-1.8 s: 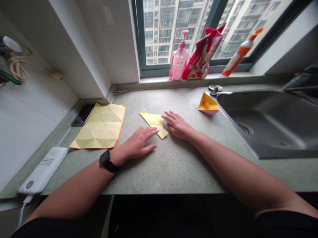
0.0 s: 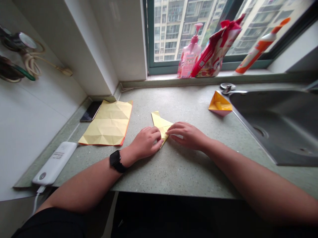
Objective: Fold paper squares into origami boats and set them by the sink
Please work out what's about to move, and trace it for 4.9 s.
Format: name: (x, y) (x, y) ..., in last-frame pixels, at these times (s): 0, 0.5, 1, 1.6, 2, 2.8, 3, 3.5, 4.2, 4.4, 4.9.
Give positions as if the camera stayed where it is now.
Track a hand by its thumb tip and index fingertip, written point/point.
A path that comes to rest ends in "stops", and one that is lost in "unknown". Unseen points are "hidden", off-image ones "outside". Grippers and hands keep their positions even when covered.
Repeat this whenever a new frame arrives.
left hand: (162, 140)/(160, 142) (160, 140)/(160, 141) (160, 141)/(162, 143) (158, 146)/(159, 146) (154, 144)/(159, 145) (160, 144)/(163, 138) (159, 145)/(166, 140) (158, 150)/(161, 150) (157, 145)/(159, 144) (155, 143)/(156, 143) (157, 145)/(156, 145)
right hand: (170, 137)/(165, 137) (170, 139)/(165, 140) (168, 145)/(162, 144) (166, 149)/(160, 148) (166, 149)/(159, 148) (169, 137)/(167, 139) (168, 137)/(167, 139) (170, 136)/(165, 134) (170, 138)/(164, 131) (171, 138)/(164, 128) (170, 135)/(164, 127)

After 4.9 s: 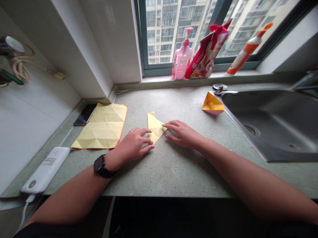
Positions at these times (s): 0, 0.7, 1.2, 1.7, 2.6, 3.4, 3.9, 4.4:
small folded yellow origami paper: (156, 128) (151, 130) (151, 133) (153, 135) (150, 134) stops
left hand: (152, 147)/(151, 147) (142, 141)/(139, 136) (144, 136)/(143, 130) (150, 142)/(155, 137) (157, 150)/(165, 144) (157, 151)/(162, 142) (157, 152)/(164, 143) (157, 152)/(164, 146)
right hand: (165, 137)/(159, 128) (170, 131)/(162, 125) (174, 134)/(165, 133) (167, 138)/(166, 140) (167, 137)/(167, 138) (160, 141)/(159, 129) (164, 140)/(162, 126) (169, 138)/(166, 125)

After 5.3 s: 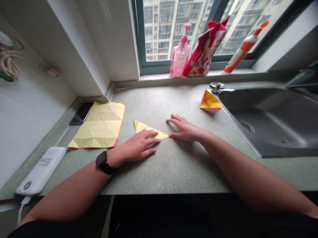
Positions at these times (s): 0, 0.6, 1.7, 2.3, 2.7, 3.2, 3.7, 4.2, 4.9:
small folded yellow origami paper: (149, 132) (153, 136) (157, 138) (158, 139) (158, 139) (156, 132) (158, 136) stops
left hand: (156, 151)/(161, 143) (151, 140)/(152, 133) (152, 147)/(153, 135) (152, 147)/(153, 135) (151, 146)/(156, 131) (152, 142)/(151, 119) (149, 137)/(152, 124) (154, 142)/(154, 123) (148, 135)/(158, 124)
right hand: (169, 135)/(165, 122) (167, 126)/(162, 126) (166, 121)/(162, 124) (164, 128)/(161, 125) (162, 138)/(159, 123) (162, 135)/(158, 117) (163, 140)/(154, 123) (164, 138)/(158, 124) (166, 130)/(159, 126)

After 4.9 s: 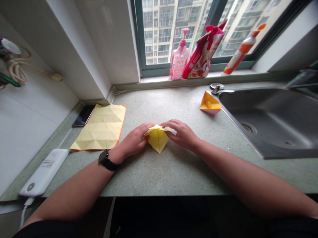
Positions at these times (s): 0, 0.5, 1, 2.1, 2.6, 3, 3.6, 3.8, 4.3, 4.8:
left hand: (148, 137)/(158, 126) (143, 139)/(158, 136) (157, 142)/(157, 129) (158, 144)/(160, 129) (158, 147)/(160, 131) (159, 147)/(155, 128) (159, 146)/(159, 131) (159, 146)/(159, 131) (158, 148)/(162, 133) (156, 144)/(159, 131)
right hand: (166, 132)/(159, 128) (170, 138)/(157, 132) (158, 141)/(155, 129) (156, 143)/(154, 126) stops

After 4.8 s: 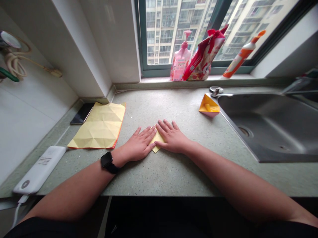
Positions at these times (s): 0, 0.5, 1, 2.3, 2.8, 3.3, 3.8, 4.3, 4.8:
left hand: (155, 145)/(158, 131) (142, 134)/(143, 122) (158, 155)/(159, 142) (149, 141)/(153, 140) (150, 140)/(154, 141) (148, 140)/(151, 141) (148, 139)/(151, 141) (150, 135)/(150, 139) (149, 133)/(146, 136)
right hand: (154, 143)/(154, 126) (154, 143)/(154, 125) (153, 143)/(154, 126) (163, 139)/(159, 140) (162, 139)/(158, 141) (162, 139)/(159, 141) (163, 139)/(162, 142) (162, 136)/(165, 140) (161, 131)/(162, 133)

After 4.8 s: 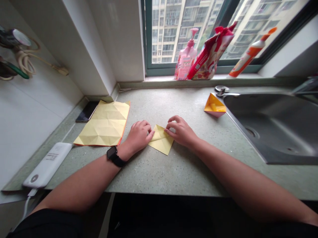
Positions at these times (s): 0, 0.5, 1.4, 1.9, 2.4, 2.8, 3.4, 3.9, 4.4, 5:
left hand: (153, 132)/(150, 135) (156, 135)/(161, 132) (155, 139)/(160, 131) (153, 138)/(160, 132) (155, 140)/(160, 130) (155, 140)/(160, 130) (155, 141)/(161, 132) (155, 142)/(164, 140) (151, 147)/(156, 147) (153, 141)/(152, 141)
right hand: (165, 130)/(166, 132) (166, 128)/(164, 127) (164, 148)/(159, 142) (155, 156)/(150, 145) (168, 139)/(165, 138) (175, 133)/(176, 136) (168, 138)/(164, 139) (168, 141)/(162, 141) (172, 138)/(169, 140) (173, 134)/(171, 137)

